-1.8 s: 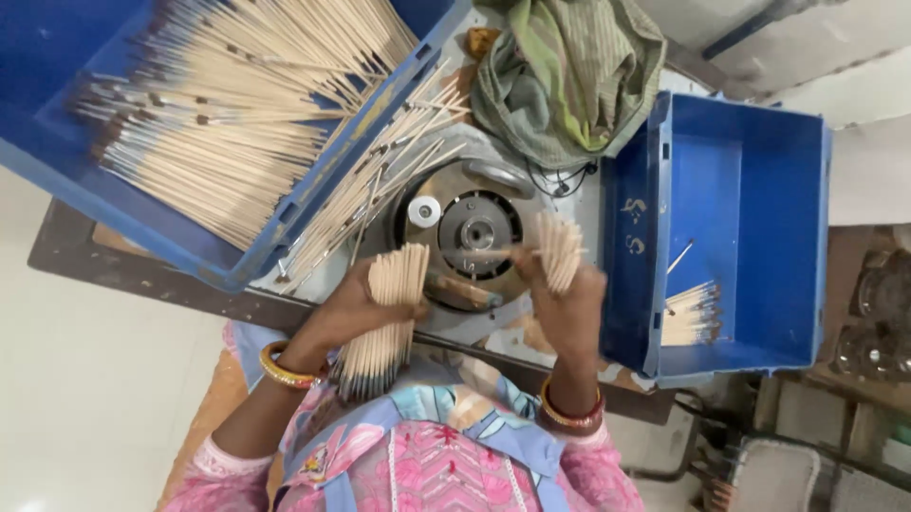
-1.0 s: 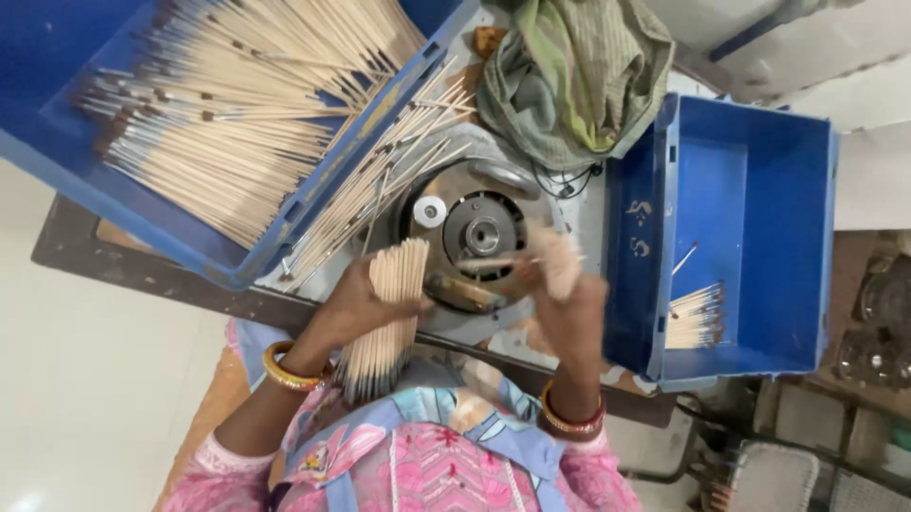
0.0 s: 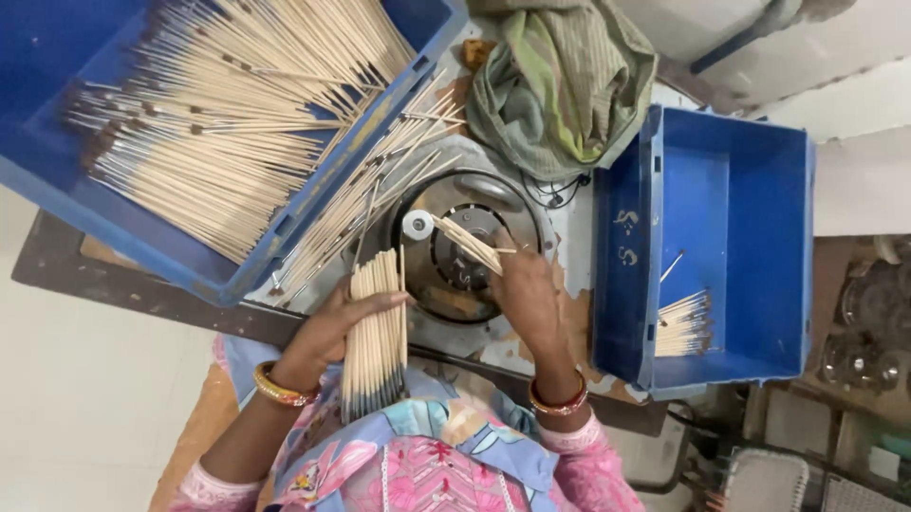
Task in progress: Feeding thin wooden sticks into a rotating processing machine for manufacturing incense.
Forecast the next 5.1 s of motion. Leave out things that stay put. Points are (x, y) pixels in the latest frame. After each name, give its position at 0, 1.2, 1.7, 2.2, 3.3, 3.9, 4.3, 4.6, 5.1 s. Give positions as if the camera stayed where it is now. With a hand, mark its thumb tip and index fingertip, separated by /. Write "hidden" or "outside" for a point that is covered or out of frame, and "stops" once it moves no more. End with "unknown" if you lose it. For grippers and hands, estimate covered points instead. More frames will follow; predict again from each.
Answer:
large bundle of thin wooden sticks with dark tips: (374, 334) (380, 324) (367, 325) (399, 317) (377, 326) (391, 315) (367, 322) (390, 304) (371, 321)
small bunch of thin wooden sticks: (473, 246) (494, 260) (478, 236) (455, 303) (475, 249) (491, 289) (472, 238) (440, 299) (471, 236)
left hand: (400, 297)/(397, 272) (415, 316)/(412, 283) (394, 299)/(393, 274) (430, 325)/(431, 282) (403, 294)/(400, 272) (424, 322)/(422, 275) (392, 310)/(388, 292) (424, 322)/(424, 285) (395, 305)/(394, 285)
right hand: (506, 264)/(503, 230) (476, 265)/(484, 252) (498, 255)/(500, 223) (459, 316)/(463, 292) (505, 261)/(505, 227) (481, 309)/(485, 282) (489, 258)/(493, 235) (455, 303)/(458, 281) (498, 263)/(499, 224)

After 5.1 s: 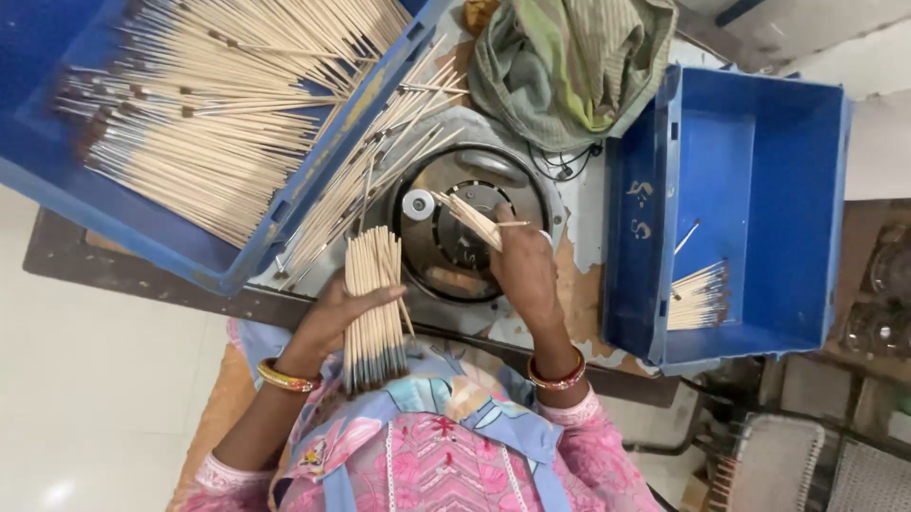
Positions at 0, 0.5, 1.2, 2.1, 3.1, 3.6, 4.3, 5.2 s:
large bundle of thin wooden sticks with dark tips: (374, 310) (404, 312) (396, 317) (367, 345) (375, 326) (397, 321) (362, 313) (384, 318)
small bunch of thin wooden sticks: (473, 222) (502, 258) (501, 291) (686, 315) (697, 315) stops
small bunch of thin wooden sticks: hidden hidden hidden hidden hidden (548, 242) (623, 280) (419, 284)
left hand: (398, 294)/(397, 273) (431, 310)/(431, 285) (419, 307)/(406, 278) (394, 334)/(388, 301) (392, 292)/(387, 281) (423, 312)/(419, 284) (367, 264)/(372, 259) (411, 310)/(412, 286)
right hand: (503, 248)/(503, 208) (476, 269)/(483, 277) (475, 298)/(466, 291) (685, 290)/(691, 280) (520, 238)/(519, 233) (499, 258)/(487, 256) (611, 253)/(595, 257) (432, 299)/(447, 292)

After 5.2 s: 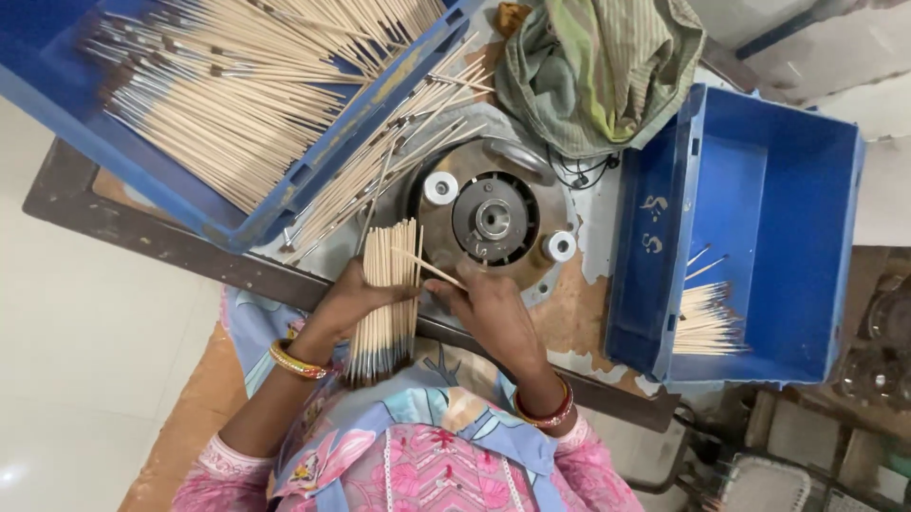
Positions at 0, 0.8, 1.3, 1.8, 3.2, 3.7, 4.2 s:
large bundle of thin wooden sticks with dark tips: (386, 302) (375, 306) (397, 288) (360, 306) (381, 292) (383, 300) (385, 279)
small bunch of thin wooden sticks: (427, 267) (516, 205) (443, 277) (500, 209) (518, 215) (501, 254) (574, 274)
left hand: (414, 296)/(416, 273) (387, 276)/(388, 266) (423, 304)/(425, 272) (385, 287)/(379, 269) (413, 274)/(406, 265) (416, 301)/(414, 271) (415, 273)/(410, 245)
right hand: (438, 284)/(454, 279) (527, 236)/(522, 218) (474, 284)/(464, 269) (508, 229)/(513, 214) (542, 248)/(540, 233) (476, 262)/(472, 241) (528, 296)/(526, 281)

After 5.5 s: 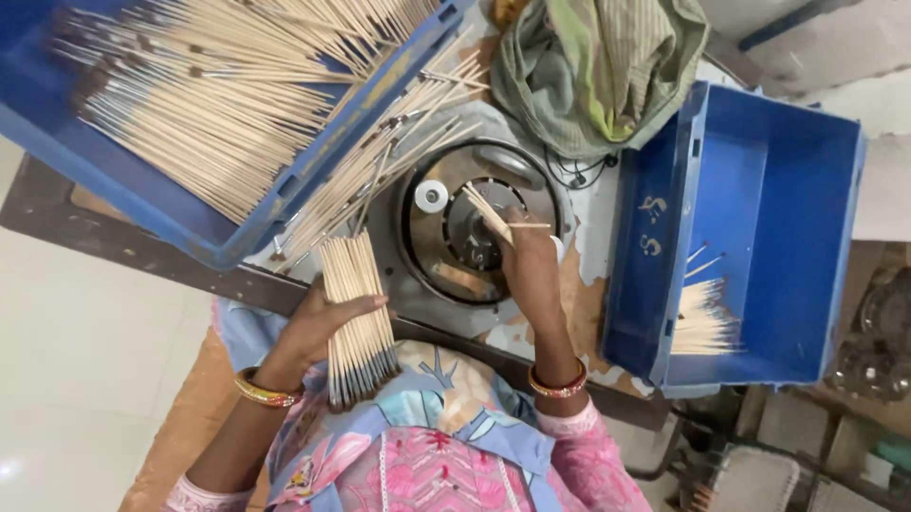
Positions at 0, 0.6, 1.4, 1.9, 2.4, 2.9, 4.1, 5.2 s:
large bundle of thin wooden sticks with dark tips: (356, 319) (365, 318) (403, 321) (376, 309) (374, 317) (354, 309) (393, 301) (367, 320)
small bunch of thin wooden sticks: (488, 215) (494, 221) (434, 303) (509, 221) (469, 273) (490, 205) (441, 285) (478, 225)
left hand: (379, 300)/(377, 276) (392, 290)/(389, 272) (434, 331)/(442, 296) (402, 296)/(398, 274) (411, 314)/(407, 285) (371, 293)/(371, 271) (420, 318)/(425, 281) (390, 289)/(388, 276)
right hand: (502, 233)/(500, 212) (522, 250)/(530, 224) (458, 319)/(457, 281) (539, 253)/(543, 230) (482, 273)/(472, 254) (509, 238)/(516, 210) (463, 301)/(457, 272) (517, 245)/(515, 216)

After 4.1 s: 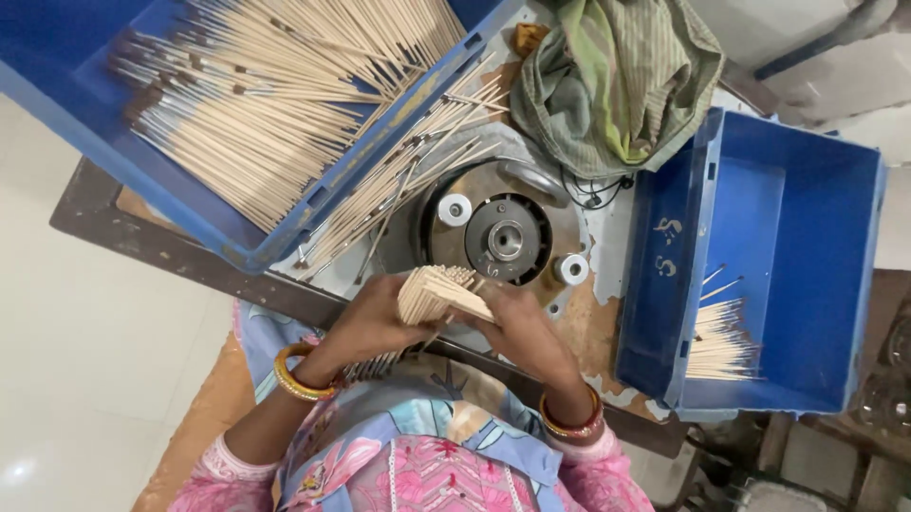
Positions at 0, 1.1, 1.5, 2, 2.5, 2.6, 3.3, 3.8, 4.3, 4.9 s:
large bundle of thin wooden sticks with dark tips: (413, 310) (386, 328) (403, 315) (382, 315) (404, 313) (391, 300) (401, 318) (412, 322) (399, 318) (389, 324)
small bunch of thin wooden sticks: (460, 296) (498, 239) (489, 274) (508, 231) (517, 293) (539, 227) (549, 256) (518, 261) (468, 302) (511, 235)
left hand: (439, 327)/(444, 291) (410, 298)/(408, 285) (432, 318)/(431, 285) (398, 292)/(395, 277) (435, 316)/(426, 288) (421, 299)/(415, 284) (424, 315)/(423, 290) (439, 321)/(433, 297) (430, 334)/(432, 305) (401, 302)/(397, 280)
right hand: (481, 312)/(477, 284) (536, 259)/(535, 231) (497, 280)/(499, 257) (527, 258)/(530, 229) (500, 308)/(502, 288) (552, 256)/(566, 253) (517, 274)/(517, 275) (485, 275)/(478, 277) (465, 316)/(457, 293) (540, 268)/(542, 237)

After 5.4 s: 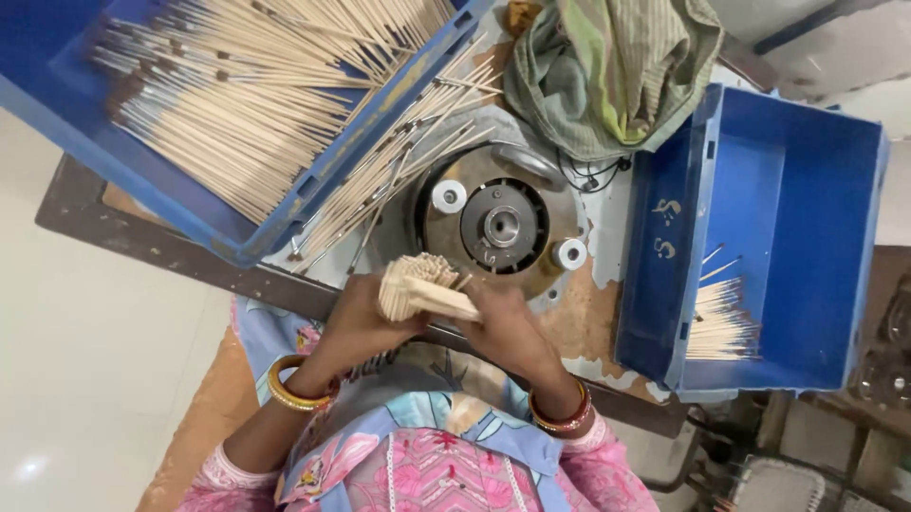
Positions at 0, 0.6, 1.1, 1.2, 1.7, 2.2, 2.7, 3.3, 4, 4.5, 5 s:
large bundle of thin wooden sticks with dark tips: (404, 299) (371, 314) (389, 299) (370, 316) (404, 288) (369, 317) (395, 308) (413, 292) (400, 295) (377, 305) (401, 284)
small bunch of thin wooden sticks: (444, 299) (500, 217) (511, 216) (501, 223) (481, 283) (506, 219) (511, 214) (497, 287) (455, 290) (496, 213) (600, 265)
left hand: (430, 318)/(429, 289) (393, 303)/(389, 279) (412, 286)/(409, 266) (394, 290)/(392, 268) (432, 306)/(424, 272) (396, 306)/(392, 282) (415, 289)/(416, 275) (443, 311)/(445, 274) (434, 314)/(432, 285) (398, 296)/(394, 276) (433, 293)/(423, 269)
right hand: (476, 293)/(473, 265) (513, 235)/(516, 214) (534, 246)/(539, 226) (522, 236)/(527, 216) (494, 288)/(498, 271) (510, 238)/(513, 220) (535, 248)/(543, 225) (497, 292)/(501, 268) (477, 293)/(480, 270) (516, 245)/(524, 210) (530, 270)/(528, 239)

